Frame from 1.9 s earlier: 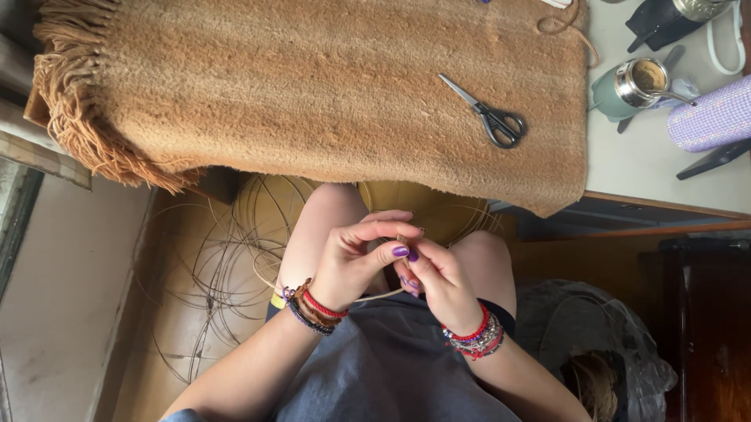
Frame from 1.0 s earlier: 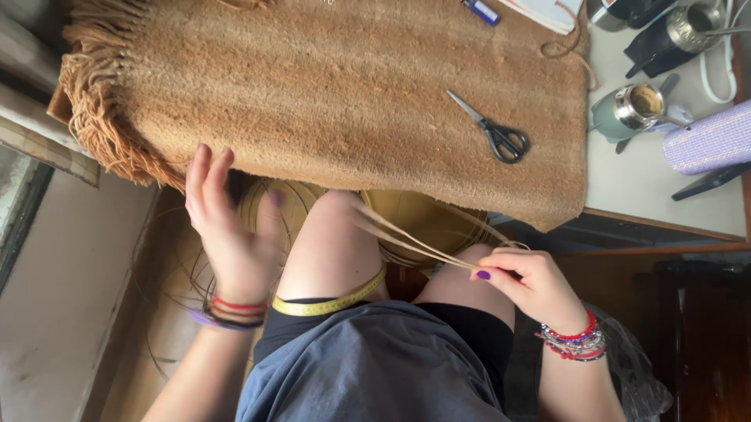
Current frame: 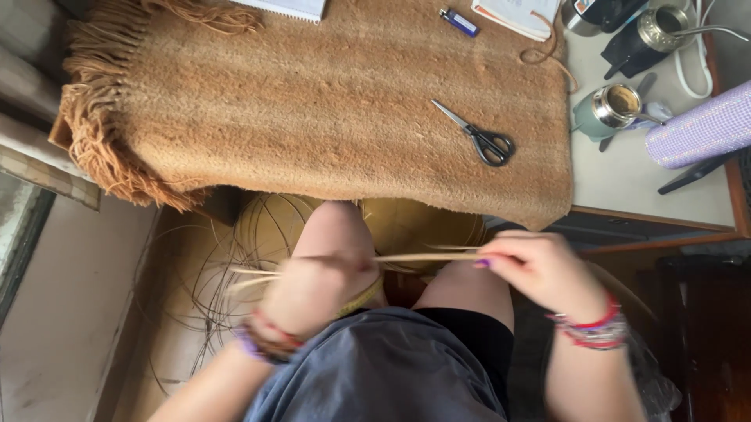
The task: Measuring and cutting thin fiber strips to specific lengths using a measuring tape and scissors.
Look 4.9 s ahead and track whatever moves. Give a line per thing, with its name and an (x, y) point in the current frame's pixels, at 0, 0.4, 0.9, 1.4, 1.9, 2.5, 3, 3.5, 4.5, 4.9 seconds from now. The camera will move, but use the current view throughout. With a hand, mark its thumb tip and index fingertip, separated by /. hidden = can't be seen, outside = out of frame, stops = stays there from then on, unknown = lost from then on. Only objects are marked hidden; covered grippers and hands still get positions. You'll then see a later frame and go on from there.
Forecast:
thin tan fiber strips: (422, 257) (407, 282) (395, 264) (369, 267) (401, 273) (409, 239) (390, 226) (404, 256) (415, 259) (379, 263)
left hand: (351, 268)/(357, 268) (386, 300)/(390, 254) (313, 279)/(305, 282) (321, 275)/(319, 278) (403, 287)/(397, 257) (420, 248)/(438, 243) (338, 172)/(350, 190) (387, 279)/(386, 268) (365, 269)/(371, 269) (320, 285)/(319, 249)
right hand: (479, 261)/(472, 263) (430, 279)/(431, 284) (473, 272)/(467, 280) (410, 268)/(408, 270) (413, 271)/(416, 274) (420, 229)/(408, 228) (408, 254)/(400, 268) (451, 261)/(453, 273) (453, 262)/(457, 269) (452, 262)/(441, 262)

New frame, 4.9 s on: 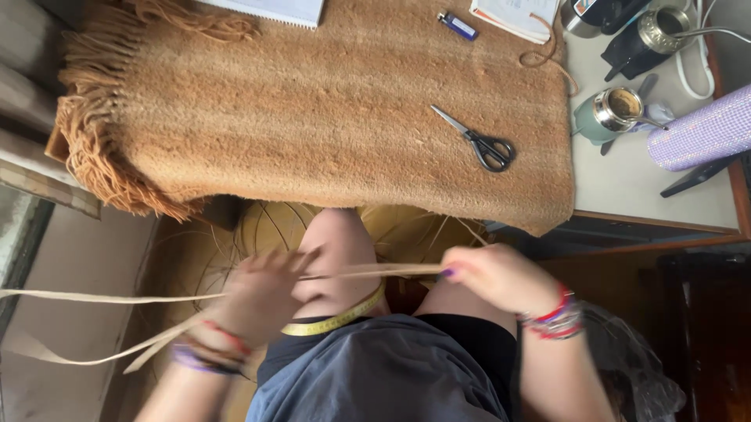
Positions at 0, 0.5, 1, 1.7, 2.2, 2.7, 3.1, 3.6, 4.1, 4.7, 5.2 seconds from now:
thin tan fiber strips: (381, 271) (399, 276) (396, 266) (311, 259) (352, 230) (352, 262) (371, 256) (371, 260) (370, 252) (363, 275) (358, 270)
yellow measuring tape: (334, 321) (334, 321) (334, 321) (334, 321) (397, 295) (411, 313) (408, 308) (403, 308) (409, 293) (399, 286) (401, 292)
left hand: (322, 293)/(320, 258) (341, 287)/(345, 284) (381, 279)/(368, 274) (317, 315)/(310, 300) (369, 305)/(376, 304) (397, 325)/(406, 318) (396, 319)/(405, 314) (411, 318)/(410, 313) (401, 297)/(404, 295) (403, 293)/(412, 298) (403, 280)/(405, 301)
right hand: (454, 269)/(444, 269) (443, 274)/(454, 282) (419, 262)/(408, 264) (370, 261)/(365, 259) (412, 258)/(405, 254) (418, 283)/(411, 281) (423, 275)/(415, 273) (424, 278)/(416, 272) (424, 276)/(418, 270) (407, 284)/(397, 274) (407, 292)/(402, 274)

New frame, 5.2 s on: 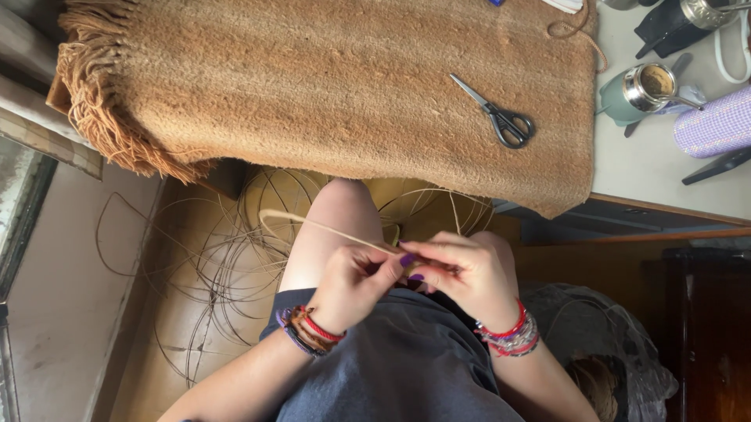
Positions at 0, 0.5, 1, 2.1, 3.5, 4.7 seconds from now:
thin tan fiber strips: (364, 241) (371, 238) (387, 272) (413, 272) (365, 281) (404, 201)
yellow measuring tape: (407, 265) (374, 246) (402, 258) (410, 288) (362, 293) (363, 274)
left hand: (410, 254)/(410, 275) (253, 202)/(257, 230) (401, 281)/(393, 276) (409, 279)/(403, 280) (300, 287)/(298, 289) (380, 212)/(386, 209)
right hand: (414, 266)/(409, 248) (500, 273)/(488, 273) (413, 275)/(409, 279) (430, 280)/(424, 279) (435, 278)/(429, 274) (492, 171)/(482, 147)

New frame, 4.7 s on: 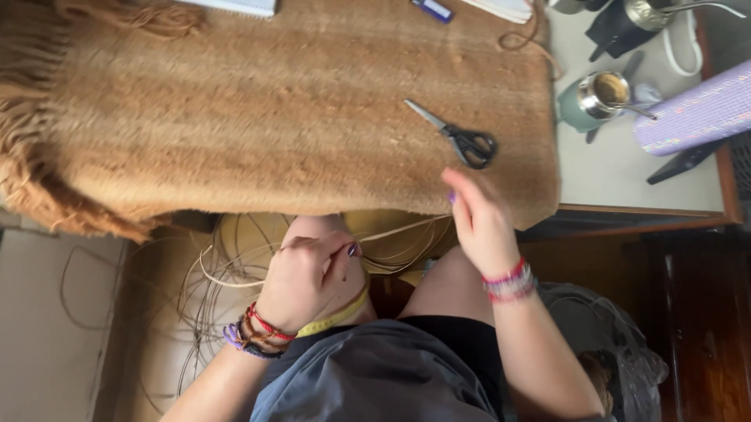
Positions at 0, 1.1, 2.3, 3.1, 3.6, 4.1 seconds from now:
thin tan fiber strips: (370, 238) (345, 272) (338, 266) (374, 249) (385, 273) (412, 289)
black-handled scissors: (455, 135) (391, 306) (400, 190) (395, 161) stops
left hand: (345, 254)/(352, 248) (328, 289)/(335, 306) (333, 277)/(340, 297) (371, 260)/(373, 259) (377, 256)/(377, 261) (323, 251)/(276, 215)
right hand: (456, 195)/(443, 173) (396, 349)/(379, 318) (395, 224)/(404, 194) (388, 270)/(376, 262) (395, 284)/(387, 283) (462, 300)/(461, 307)

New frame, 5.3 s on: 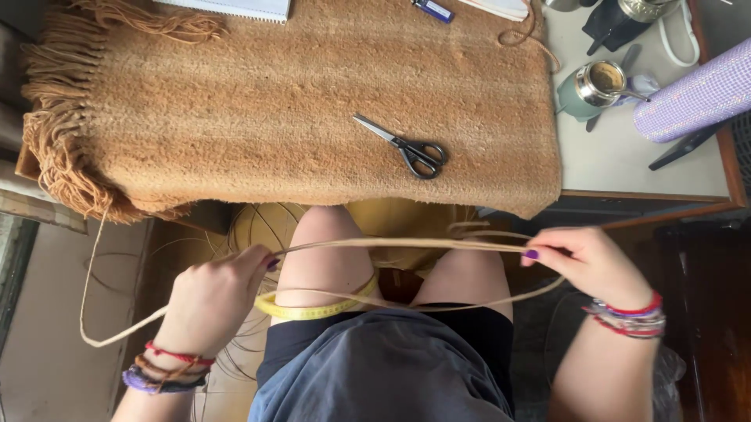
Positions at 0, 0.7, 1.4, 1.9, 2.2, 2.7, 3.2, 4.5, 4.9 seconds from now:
thin tan fiber strips: (399, 243) (392, 219) (394, 258) (400, 277) (387, 282) (351, 308) (360, 287) (367, 199) (399, 215)
yellow measuring tape: (319, 311) (319, 311) (319, 311) (339, 248) (363, 245) (336, 202) (382, 218) (364, 83) (353, 119)
left hand: (269, 262)/(265, 267) (264, 275)/(273, 259) (286, 286)/(278, 282) (325, 252)/(319, 239) (365, 260)/(359, 254) (292, 147)/(319, 142) (404, 252)/(418, 231) (361, 118)/(356, 82) (398, 220)/(397, 204)
right hand: (529, 250)/(524, 264) (510, 248)/(508, 260) (488, 250)/(490, 267) (467, 263)/(471, 280) (429, 266)/(432, 277) (379, 295)/(381, 300) (403, 258)/(406, 263) (404, 197)/(405, 215) (408, 211)/(408, 222)

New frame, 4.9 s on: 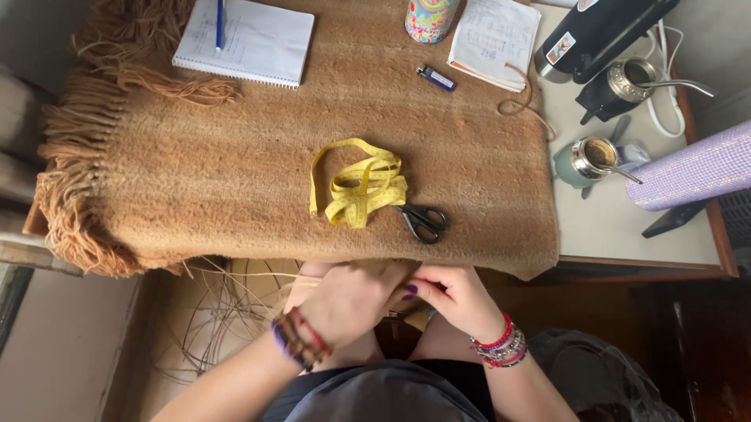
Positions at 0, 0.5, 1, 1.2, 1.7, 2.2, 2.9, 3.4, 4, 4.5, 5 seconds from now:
thin tan fiber strips: (405, 285) (394, 310) (392, 312) (395, 329) (396, 283) (404, 293) (398, 317) (365, 311) (357, 308) (363, 303) (409, 321)
left hand: (404, 292)/(403, 274) (311, 323)/(309, 297) (292, 325)/(287, 322) (358, 344)/(354, 295) (299, 319)/(285, 300) (289, 313)/(294, 305) (335, 324)/(335, 325) (285, 312)/(289, 308) (281, 318)/(284, 318) (261, 319)/(264, 311) (397, 340)/(402, 307)
right hand: (413, 280)/(413, 290) (470, 318)/(469, 323) (496, 320)/(492, 324) (432, 328)/(434, 335) (498, 312)/(493, 308) (505, 308)/(499, 308) (449, 326)/(444, 331) (426, 349)/(413, 344) (417, 319)/(430, 308) (453, 314)/(438, 318) (410, 331)/(410, 335)

